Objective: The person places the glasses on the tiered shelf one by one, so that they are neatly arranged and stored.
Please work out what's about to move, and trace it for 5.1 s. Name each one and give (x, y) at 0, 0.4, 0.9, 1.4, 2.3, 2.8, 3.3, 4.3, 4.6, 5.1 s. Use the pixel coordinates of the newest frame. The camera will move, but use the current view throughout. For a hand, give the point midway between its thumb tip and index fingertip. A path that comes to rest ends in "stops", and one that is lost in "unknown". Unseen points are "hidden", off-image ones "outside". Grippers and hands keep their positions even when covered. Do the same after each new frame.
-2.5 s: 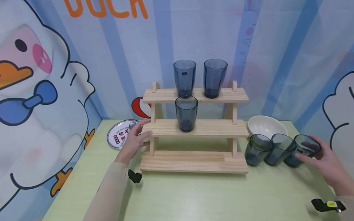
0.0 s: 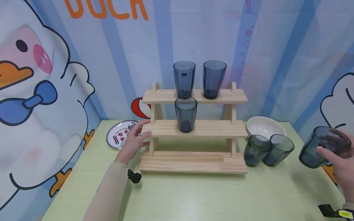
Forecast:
smoky blue drinking glass: (323, 147) (311, 137) (281, 125) (254, 120) (225, 115) (217, 115) (214, 114) stops
right hand: (313, 135) (301, 127) (274, 117) (247, 111) (220, 107) (212, 105) (209, 104) (209, 105) (210, 105) (220, 110)

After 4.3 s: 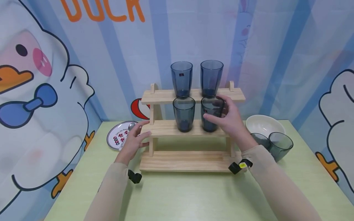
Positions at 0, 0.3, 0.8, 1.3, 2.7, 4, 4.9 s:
smoky blue drinking glass: (279, 146) (279, 146) (279, 146) (279, 146) (279, 146) (274, 147) (272, 148)
right hand: (208, 104) (208, 105) (218, 109) (238, 113) (272, 132) (269, 139) (269, 139)

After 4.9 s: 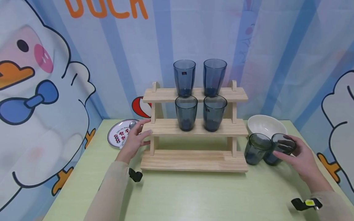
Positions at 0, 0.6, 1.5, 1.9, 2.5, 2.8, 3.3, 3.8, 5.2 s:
smoky blue drinking glass: (279, 149) (283, 152) (300, 152) (299, 148) (278, 144) (263, 143) (238, 145) (218, 146) (189, 148)
right hand: (270, 140) (273, 143) (290, 141) (289, 137) (270, 134) (255, 134) (231, 136) (213, 138) (185, 141)

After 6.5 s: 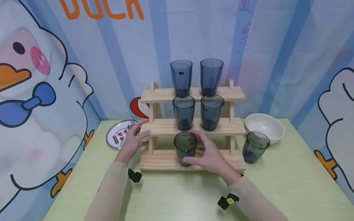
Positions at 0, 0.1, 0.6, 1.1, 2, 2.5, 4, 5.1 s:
smoky blue drinking glass: (256, 147) (256, 147) (256, 147) (256, 147) (256, 147) (256, 147) (255, 147) (265, 148)
right hand: (186, 142) (188, 142) (204, 145) (227, 144) (256, 133) (253, 138) (250, 139) (259, 139)

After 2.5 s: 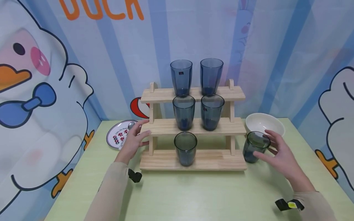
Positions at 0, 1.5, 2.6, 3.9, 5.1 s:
smoky blue drinking glass: (256, 147) (256, 147) (266, 147) (233, 148) (215, 149)
right hand: (253, 138) (250, 139) (259, 138) (228, 139) (211, 141)

